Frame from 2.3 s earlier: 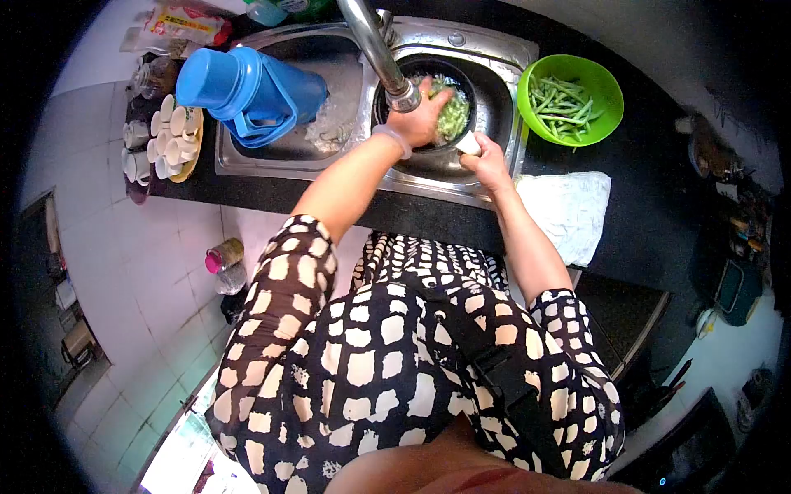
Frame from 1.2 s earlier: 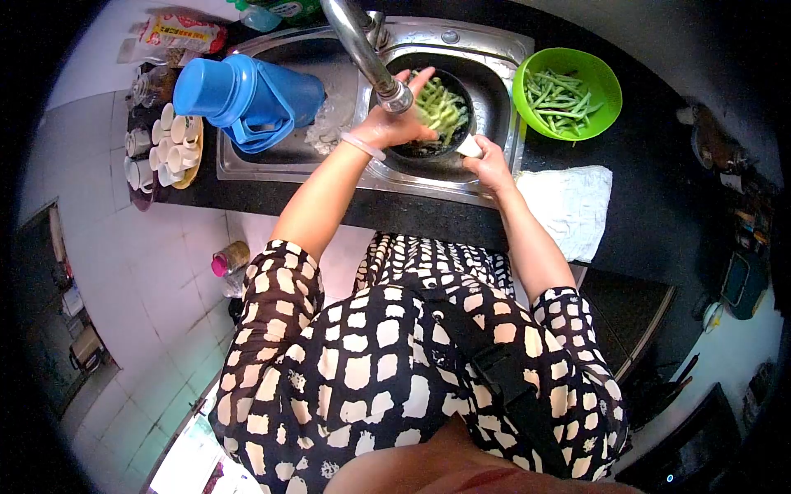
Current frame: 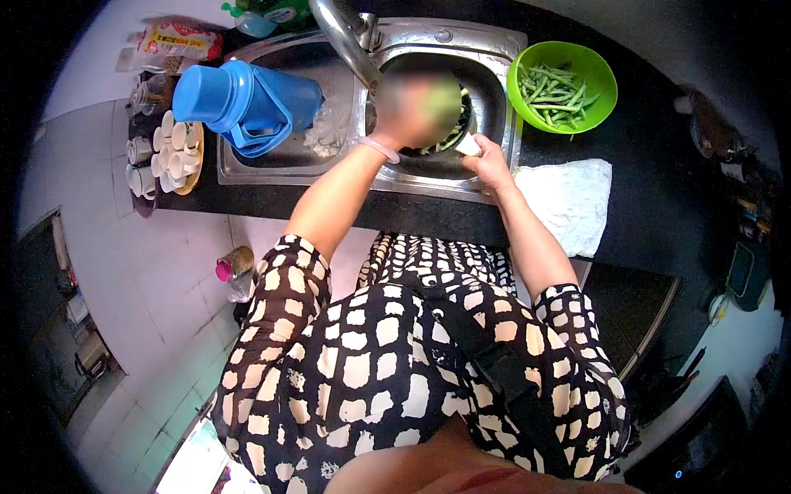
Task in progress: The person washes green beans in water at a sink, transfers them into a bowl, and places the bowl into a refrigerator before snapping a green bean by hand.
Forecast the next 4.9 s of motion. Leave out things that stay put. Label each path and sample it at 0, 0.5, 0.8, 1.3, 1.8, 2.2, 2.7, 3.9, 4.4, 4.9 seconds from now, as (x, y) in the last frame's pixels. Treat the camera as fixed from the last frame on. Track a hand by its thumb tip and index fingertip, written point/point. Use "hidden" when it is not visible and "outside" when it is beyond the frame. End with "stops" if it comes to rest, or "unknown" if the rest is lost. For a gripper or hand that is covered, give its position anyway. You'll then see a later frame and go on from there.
large handful of green beans: (438, 106) (455, 100) (534, 67) (563, 88) stops
small handful of green beans: hidden hidden (450, 95) (450, 95) (450, 95) (439, 120) (434, 137) (430, 148) (422, 157) (435, 141)
left hand: (448, 112)/(451, 99) (457, 115)/(461, 90) (534, 89)/(548, 51) (574, 85)/(580, 61) (446, 128)/(432, 76) (438, 134)/(443, 111) (452, 130)/(454, 119) (436, 154)/(428, 145) (420, 188)/(423, 156) (435, 161)/(432, 146)

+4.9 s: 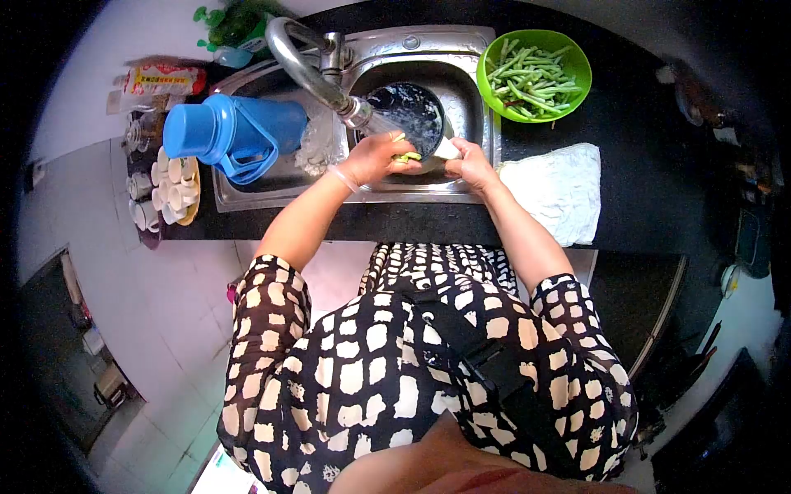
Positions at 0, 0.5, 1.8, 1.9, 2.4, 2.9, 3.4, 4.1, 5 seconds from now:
pot with black interior and white handle: (400, 122) (410, 114) (443, 130) (457, 139) (524, 189) (531, 199) (512, 181) (483, 173) (479, 168)
small handful of green beans: (404, 151) (546, 73) hidden hidden hidden hidden hidden hidden hidden
few loose green beans: hidden hidden (538, 169) (538, 169) (538, 169) (538, 169) (538, 169) (519, 171) (544, 73)
left hand: (414, 169)/(410, 154) (552, 91)/(546, 75) (340, 157)/(341, 150) (348, 154)/(347, 147) (392, 138)/(394, 136) (409, 135)/(414, 127) (381, 145)/(379, 141) (514, 180)/(507, 153) (546, 86)/(536, 40)
right hand: (444, 166)/(438, 151) (447, 165)/(445, 149) (487, 193)/(480, 166) (499, 210)/(493, 176) (529, 262)/(537, 230) (528, 263)/(538, 237) (520, 254)/(524, 226) (499, 240)/(503, 212) (501, 237)/(502, 207)

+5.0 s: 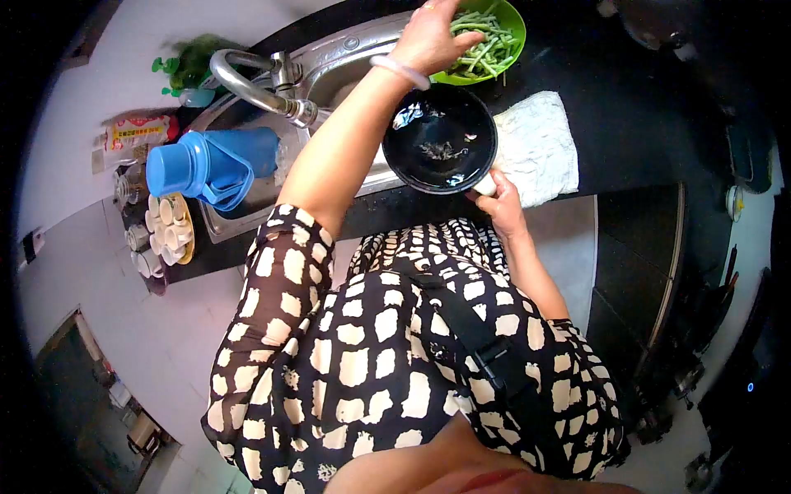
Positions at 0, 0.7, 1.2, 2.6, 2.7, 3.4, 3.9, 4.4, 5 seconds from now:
pot with black interior and white handle: (440, 138) (427, 136) (432, 133) (429, 135) (427, 135) (420, 140) (429, 137) (432, 136) (420, 143)
left hand: (475, 41)/(454, 4) (458, 133)/(466, 114) (461, 136)/(469, 135) (416, 139)/(421, 140) (421, 140)/(422, 142) (429, 167)/(432, 165) (389, 107)/(401, 97) (415, 130)/(421, 123) (448, 152)/(452, 165)
right hand: (477, 199)/(472, 170) (478, 194)/(471, 165) (477, 190)/(471, 162) (478, 187)/(471, 164) (477, 187)/(470, 164) (475, 191)/(467, 165) (481, 187)/(475, 164) (490, 185)/(484, 161) (486, 191)/(478, 165)

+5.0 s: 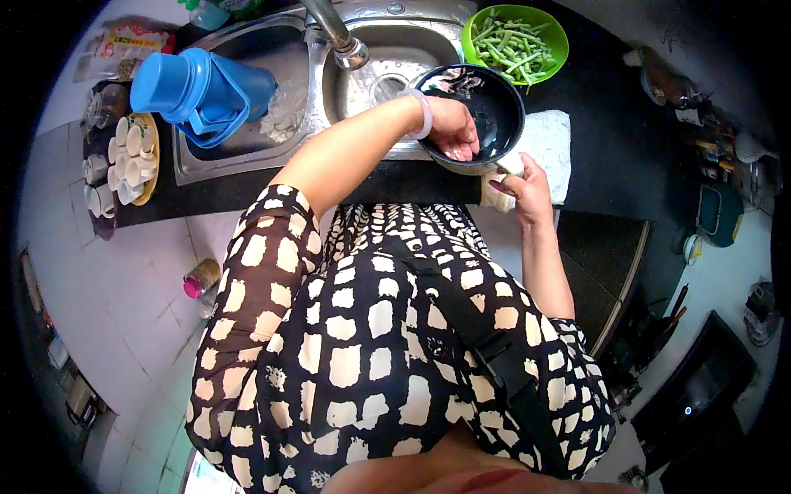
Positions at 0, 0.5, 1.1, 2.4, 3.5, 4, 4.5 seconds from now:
pot with black interior and white handle: (468, 116) (467, 112) (473, 115) (614, 122) (597, 71) stops
green plastic bowl: (515, 46) (515, 46) (515, 46) (511, 42) (500, 74) (492, 88) (478, 86)
left hand: (474, 136)/(474, 150) (411, 92)/(426, 90) (358, 110)/(366, 94) (518, 37)/(504, 7) (500, 103)/(499, 100) (451, 94)/(450, 95) (408, 100)/(412, 96)
right hand: (503, 182)/(500, 156) (507, 174)/(507, 155) (523, 152)/(533, 139) (616, 166)/(618, 163) (533, 114)/(541, 107) (539, 134)/(543, 98) (515, 127)/(506, 109)

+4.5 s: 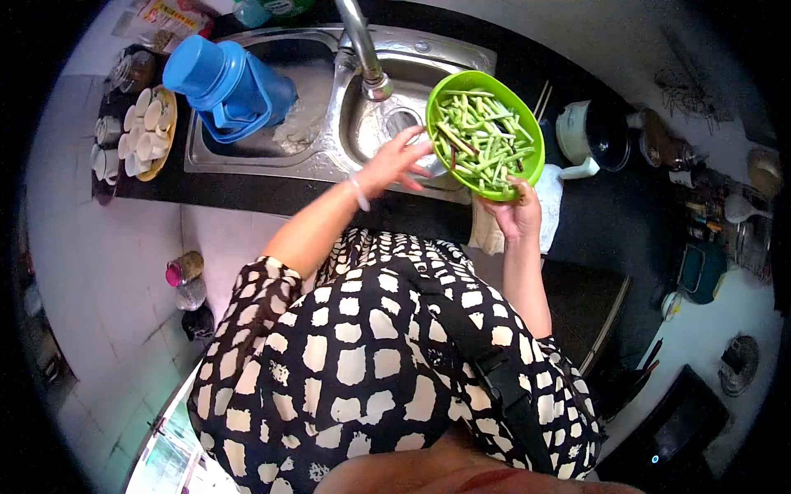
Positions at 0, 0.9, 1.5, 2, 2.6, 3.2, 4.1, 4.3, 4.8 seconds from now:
green plastic bowl: (484, 135) (491, 130) (472, 127) (474, 118) (461, 108) (457, 111) (456, 126) stops
left hand: (421, 141)/(425, 136) (379, 62)/(380, 66) (509, 143)/(496, 92) (507, 123)/(497, 89) (489, 106)/(475, 72) (484, 107)/(470, 73) (472, 118)/(472, 103) (474, 155)/(481, 132) (472, 140)/(470, 133)
right hand: (511, 179)/(506, 162) (524, 158)/(522, 150) (514, 138)/(514, 131) (505, 123)/(511, 116) (490, 108)/(502, 93) (481, 110)/(495, 94) (494, 142)/(495, 133) (497, 158)/(494, 145) (491, 164)/(489, 153)

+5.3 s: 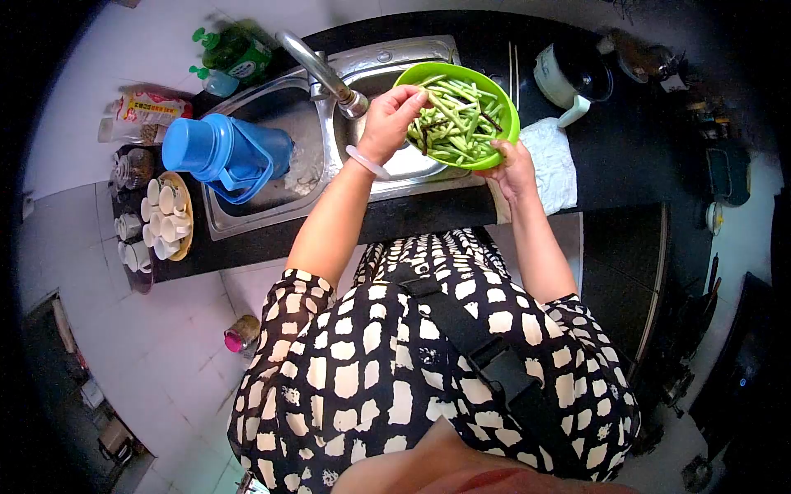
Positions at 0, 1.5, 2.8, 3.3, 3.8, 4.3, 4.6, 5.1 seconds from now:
green plastic bowl: (456, 116) (436, 115) (467, 136) (385, 163) (299, 353) (303, 432) (307, 455) (313, 460)
left hand: (423, 96)/(430, 97) (429, 155)/(432, 98) (444, 197)/(438, 189) (386, 326)/(378, 323) (364, 393)/(360, 392) (396, 434)/(397, 432) (381, 449)/(382, 447) (347, 461)/(348, 461)
right hand: (494, 140)/(490, 130) (479, 143)/(479, 128) (510, 151)/(497, 141) (428, 175)/(408, 159) (318, 346)/(306, 332) (301, 423)/(300, 421) (304, 447)/(304, 446) (307, 454)/(308, 453)

